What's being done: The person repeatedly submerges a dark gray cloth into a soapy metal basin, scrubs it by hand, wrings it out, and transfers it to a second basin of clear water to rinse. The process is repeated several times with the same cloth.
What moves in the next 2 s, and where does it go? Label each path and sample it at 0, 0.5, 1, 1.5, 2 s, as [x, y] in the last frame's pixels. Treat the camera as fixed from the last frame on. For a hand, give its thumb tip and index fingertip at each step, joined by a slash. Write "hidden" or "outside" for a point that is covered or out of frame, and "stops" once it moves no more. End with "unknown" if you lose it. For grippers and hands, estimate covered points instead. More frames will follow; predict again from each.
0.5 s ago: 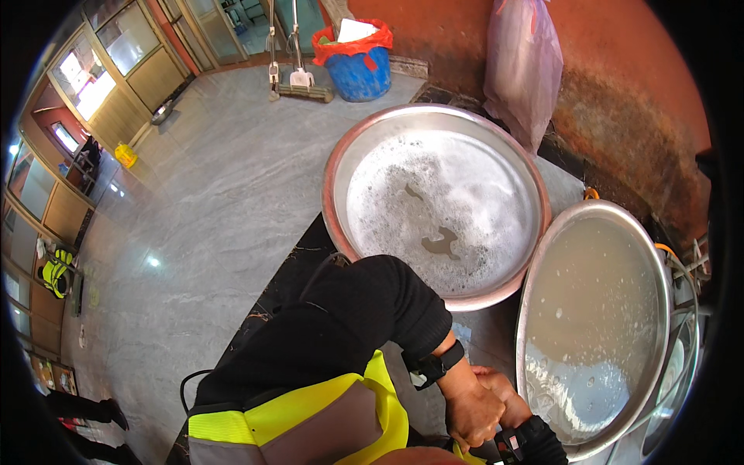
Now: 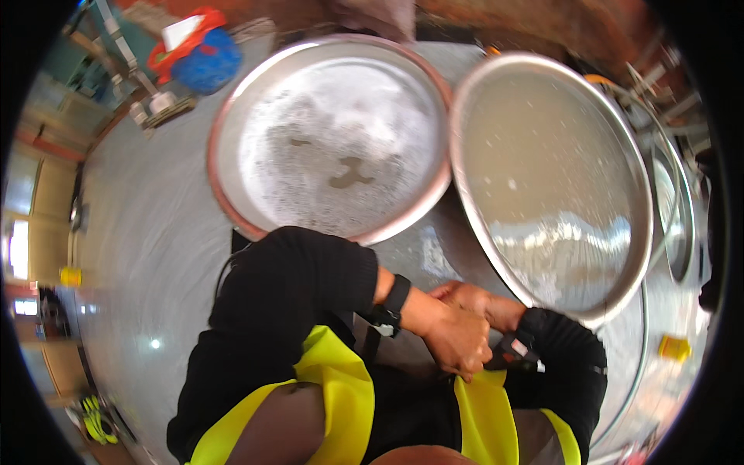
dark gray cloth: hidden hidden [482, 244] [503, 218] [274, 255]
left hand: [463, 380]/[459, 360] [459, 373]/[456, 351] [504, 210]/[498, 209] [532, 202]/[520, 200] [298, 211]/[289, 223]
right hand: [430, 321]/[421, 311] [429, 315]/[414, 306] [522, 228]/[499, 230] [495, 266]/[494, 261] [492, 302]/[485, 273]

